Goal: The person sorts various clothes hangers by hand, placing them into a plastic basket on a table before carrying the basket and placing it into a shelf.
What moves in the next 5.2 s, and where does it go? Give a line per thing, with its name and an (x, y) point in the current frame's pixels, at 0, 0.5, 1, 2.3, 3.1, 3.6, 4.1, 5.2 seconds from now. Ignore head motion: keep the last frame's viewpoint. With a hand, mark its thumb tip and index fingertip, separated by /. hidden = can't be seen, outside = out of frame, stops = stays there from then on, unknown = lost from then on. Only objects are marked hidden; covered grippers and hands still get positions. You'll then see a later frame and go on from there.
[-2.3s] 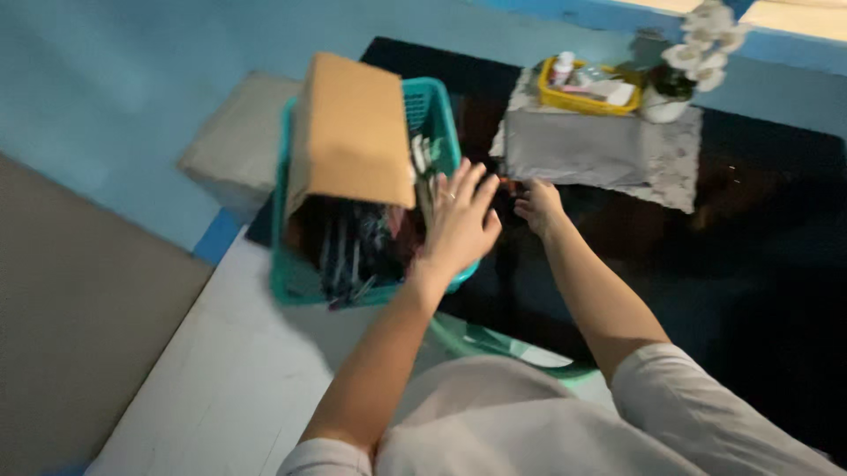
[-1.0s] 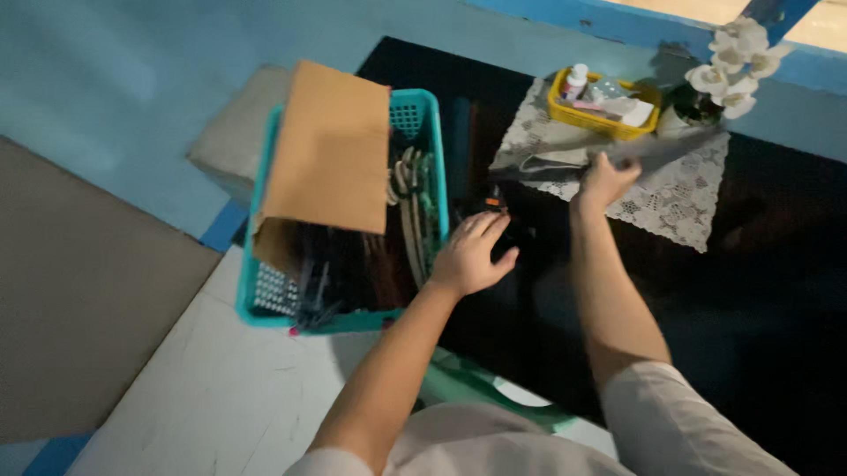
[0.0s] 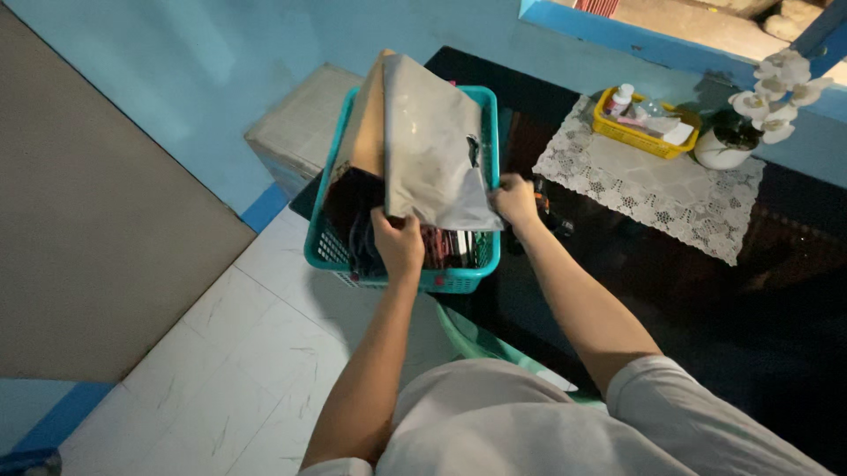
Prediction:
teal plastic basket: (405, 192) (405, 192) (405, 192) (809, 260) outside outside outside outside
gray plastic bag: (434, 145) (441, 166) (465, 169) outside outside outside outside (708, 295)
left hand: (409, 212)/(393, 208) (407, 219)/(392, 216) (427, 222)/(408, 223) (638, 275)/(676, 213) outside outside (743, 367)/(750, 325) outside
right hand: (493, 193)/(493, 185) (466, 233)/(475, 221) (506, 215)/(510, 191) outside outside outside outside outside

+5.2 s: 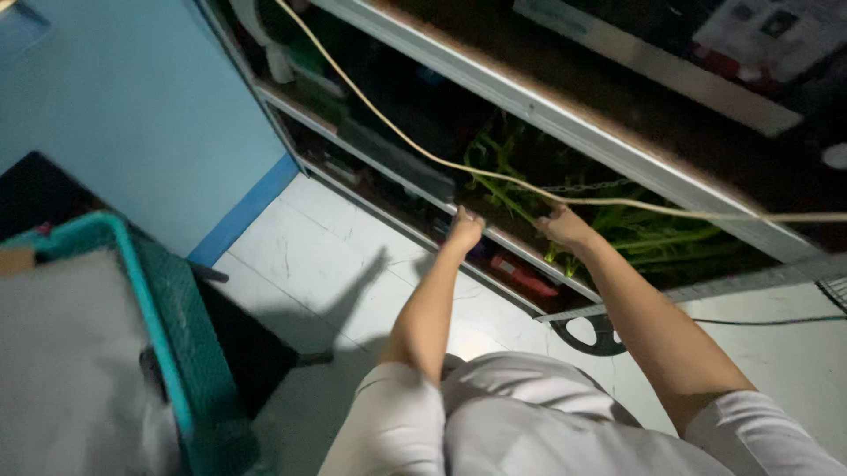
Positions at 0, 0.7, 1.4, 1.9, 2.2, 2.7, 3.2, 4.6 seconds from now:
teal plastic basket: (112, 350) (112, 350) (112, 350) (112, 350) (112, 350) (112, 350) (112, 350) (172, 249)
gray plastic bag: (73, 370) hidden hidden hidden hidden hidden hidden (206, 204)
bunch of green hangers: (596, 218) (580, 225) (609, 232) (603, 232) (600, 232) (604, 235) (600, 225) (669, 191)
left hand: (482, 214)/(459, 199) (462, 160)/(469, 160) (670, 185)/(672, 180) (704, 243)/(694, 235) (699, 244)/(693, 224) (698, 228)/(689, 218) (675, 222)/(666, 219) (32, 421)/outside
right hand: (539, 222)/(552, 204) (506, 192)/(516, 162) (645, 189)/(650, 185) (692, 197)/(702, 185) (691, 196)/(704, 187) (695, 194)/(712, 191) (665, 214)/(686, 225) (269, 263)/(264, 236)

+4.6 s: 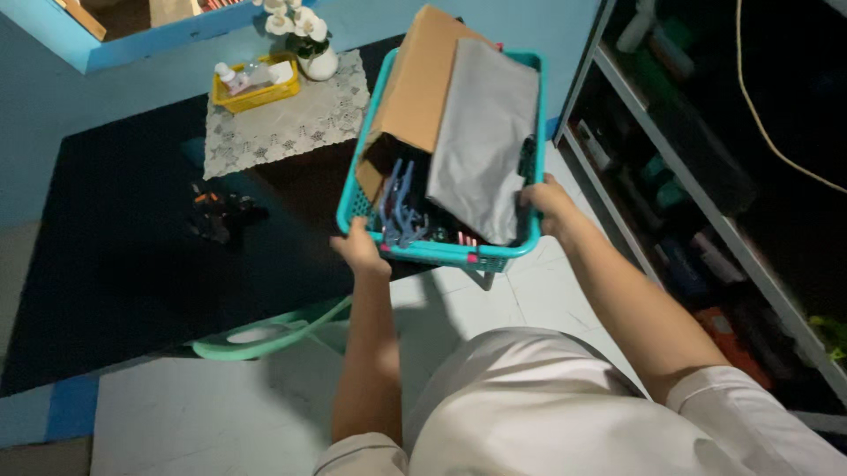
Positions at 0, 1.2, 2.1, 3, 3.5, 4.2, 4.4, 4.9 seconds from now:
teal plastic basket: (443, 161) (671, 242) (730, 314) (780, 273) (794, 249) (798, 230) (801, 222) (794, 220)
gray plastic bag: (484, 139) (755, 251) (800, 327) (836, 296) (840, 267) (846, 253) outside (841, 248)
bunch of green hangers: (831, 337) (831, 337) (831, 337) (831, 337) (831, 337) outside outside outside
left hand: (361, 220)/(330, 230) (579, 280)/(576, 257) (636, 329)/(630, 323) (688, 266)/(691, 275) (726, 259)/(729, 260) (765, 238)/(758, 242) (772, 232)/(762, 235) (777, 223)/(769, 227)
right hand: (524, 198)/(526, 178) (749, 338)/(752, 305) (806, 408)/(809, 385) (846, 349)/outside outside outside outside outside

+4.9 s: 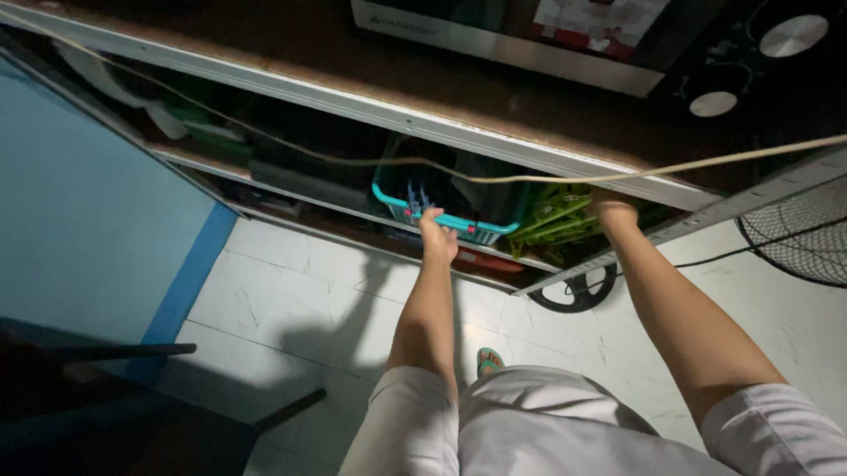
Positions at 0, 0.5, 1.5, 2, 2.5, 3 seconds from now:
teal plastic basket: (447, 198) (443, 196) (415, 259) hidden hidden hidden
bunch of green hangers: (559, 221) (562, 215) (529, 275) hidden hidden hidden
left hand: (440, 208)/(441, 206) (465, 211)/(462, 212) (337, 317)/(340, 314) outside outside outside
right hand: (587, 206)/(597, 174) (570, 209)/(590, 207) (346, 318)/(343, 319) outside outside outside

